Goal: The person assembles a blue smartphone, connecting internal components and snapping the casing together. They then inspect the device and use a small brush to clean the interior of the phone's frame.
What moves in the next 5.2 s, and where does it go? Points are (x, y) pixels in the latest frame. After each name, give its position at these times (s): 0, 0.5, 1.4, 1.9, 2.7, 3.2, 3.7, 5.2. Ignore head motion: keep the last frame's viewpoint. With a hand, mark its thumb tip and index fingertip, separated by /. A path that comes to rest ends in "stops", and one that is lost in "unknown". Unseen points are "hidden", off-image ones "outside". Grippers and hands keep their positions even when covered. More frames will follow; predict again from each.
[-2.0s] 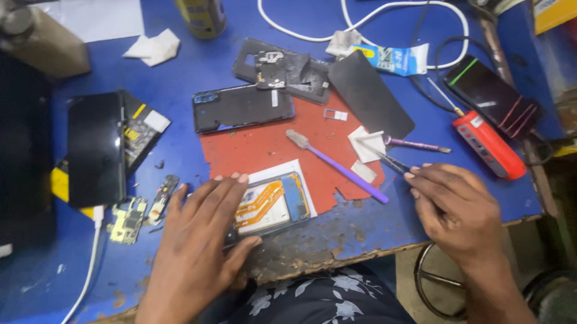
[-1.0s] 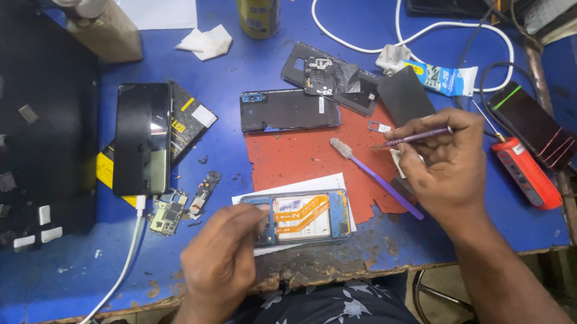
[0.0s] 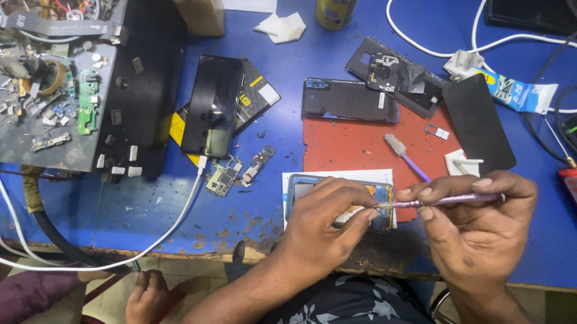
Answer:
purple-handled precision knife: (442, 201) (443, 210) (457, 213) (423, 206) (412, 202) (420, 199) (406, 198) (437, 230)
left hand: (372, 215)/(369, 204) (368, 216)/(366, 208) (352, 212)/(354, 205) (345, 223)/(349, 215) (348, 222)/(351, 213) (350, 226)/(357, 215) (346, 220)/(352, 212) (373, 229)/(371, 221)
right hand: (428, 208)/(480, 187) (428, 214)/(478, 194) (440, 213)/(493, 195) (404, 206)/(427, 190) (397, 212)/(408, 196) (399, 210)/(407, 194) (389, 208)/(401, 187) (413, 233)/(452, 215)

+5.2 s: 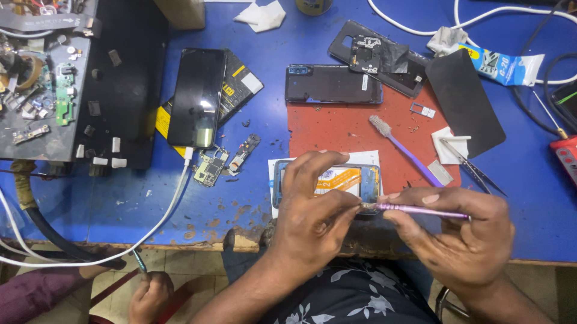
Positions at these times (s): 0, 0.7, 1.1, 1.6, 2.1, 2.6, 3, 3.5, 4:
purple-handled precision knife: (421, 211) hidden hidden hidden hidden (381, 206) stops
left hand: (356, 212)/(353, 204) (346, 217)/(346, 165) (345, 217)/(345, 165) (344, 218)/(344, 165) (345, 216)/(343, 164) (343, 213)/(340, 160) stops
right hand: (398, 215)/(436, 194) (381, 224)/(399, 210) (380, 227)/(395, 213) (381, 226)/(398, 212) (380, 221)/(396, 212) (381, 224)/(382, 202) (372, 219)/(380, 205) (374, 220)/(381, 204) (376, 222)/(380, 204)

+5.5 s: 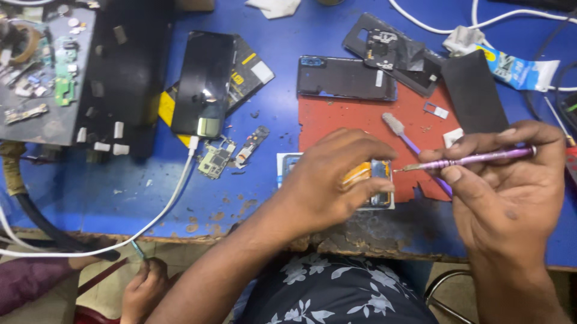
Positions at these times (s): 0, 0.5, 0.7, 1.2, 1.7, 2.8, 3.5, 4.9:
purple-handled precision knife: (469, 160) (453, 167) (454, 167) (455, 169) (454, 169) (450, 184) (427, 166) (411, 157)
left hand: (389, 188)/(387, 159) (384, 185)/(378, 174) (385, 185)/(379, 176) (380, 183)/(378, 175) (384, 186)/(379, 176) (378, 186)/(375, 179) (363, 186)/(367, 180) (357, 185)/(364, 181)
right hand: (455, 164)/(505, 142) (437, 175)/(486, 146) (435, 175)/(485, 147) (436, 176)/(487, 149) (437, 174)/(486, 153) (430, 187)/(484, 171) (412, 168)/(441, 153) (399, 169)/(403, 152)

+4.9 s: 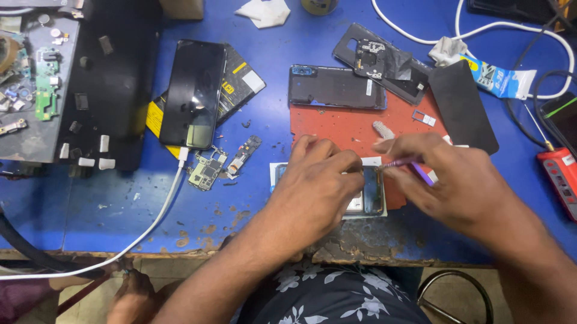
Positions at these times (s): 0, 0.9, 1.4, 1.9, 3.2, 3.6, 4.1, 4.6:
purple-handled precision knife: (403, 162) (407, 157) (401, 166) (415, 162) (442, 190) (437, 195) (420, 203) (414, 196)
left hand: (352, 190)/(358, 186) (357, 191)/(361, 187) (357, 192)/(359, 188) (357, 187)/(361, 183) (375, 194)/(369, 181) (379, 220)/(381, 175) (363, 224)/(367, 166) (364, 223)/(368, 167)
right hand: (392, 173)/(395, 156) (392, 174)/(399, 152) (391, 174)/(395, 157) (404, 170)/(418, 143) (421, 192)/(465, 175) (417, 203)/(449, 182) (405, 211)/(418, 210) (399, 208)/(408, 196)

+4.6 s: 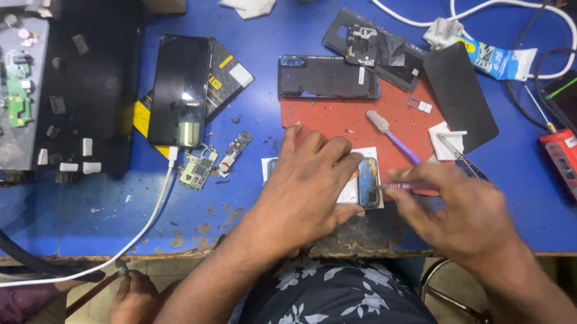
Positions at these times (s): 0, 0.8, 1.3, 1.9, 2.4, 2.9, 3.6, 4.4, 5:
purple-handled precision knife: (408, 186) (451, 148) (481, 120) (465, 111) (448, 171) (444, 180) (432, 184) (416, 193) (406, 199)
left hand: (358, 216)/(360, 158) (358, 217)/(361, 158) (359, 213)/(363, 156) (354, 174)/(359, 151) (376, 196)/(376, 173) (371, 188)/(369, 178) (371, 192)/(371, 173) (356, 211)/(360, 150) (357, 210)/(361, 151)
right hand: (393, 200)/(402, 187) (393, 203)/(403, 188) (451, 129)/(484, 105) (455, 117)/(483, 92) (432, 178)/(479, 157) (426, 187)/(477, 169) (412, 189)/(452, 169) (402, 214)/(421, 196) (403, 218)/(414, 199)

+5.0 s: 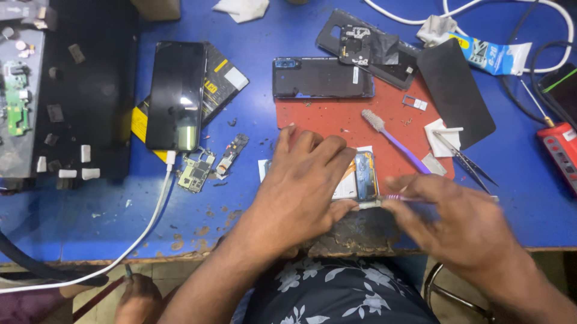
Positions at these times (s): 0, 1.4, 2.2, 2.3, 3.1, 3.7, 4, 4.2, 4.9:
purple-handled precision knife: (401, 198) (440, 172) (444, 166) (439, 169) (420, 182) (413, 177) (414, 174) (415, 171) (430, 157)
left hand: (353, 211)/(354, 152) (355, 211)/(356, 151) (361, 184)/(362, 165) (362, 186)/(362, 170) (361, 195)/(361, 172) (347, 211)/(347, 157) stops
right hand: (399, 217)/(409, 198) (422, 175)/(442, 153) (424, 168)/(478, 143) (421, 173)/(474, 147) (401, 190)/(434, 167) (399, 181)/(427, 166) (400, 177)/(428, 161) (398, 181)/(422, 160) (414, 163)/(441, 138)

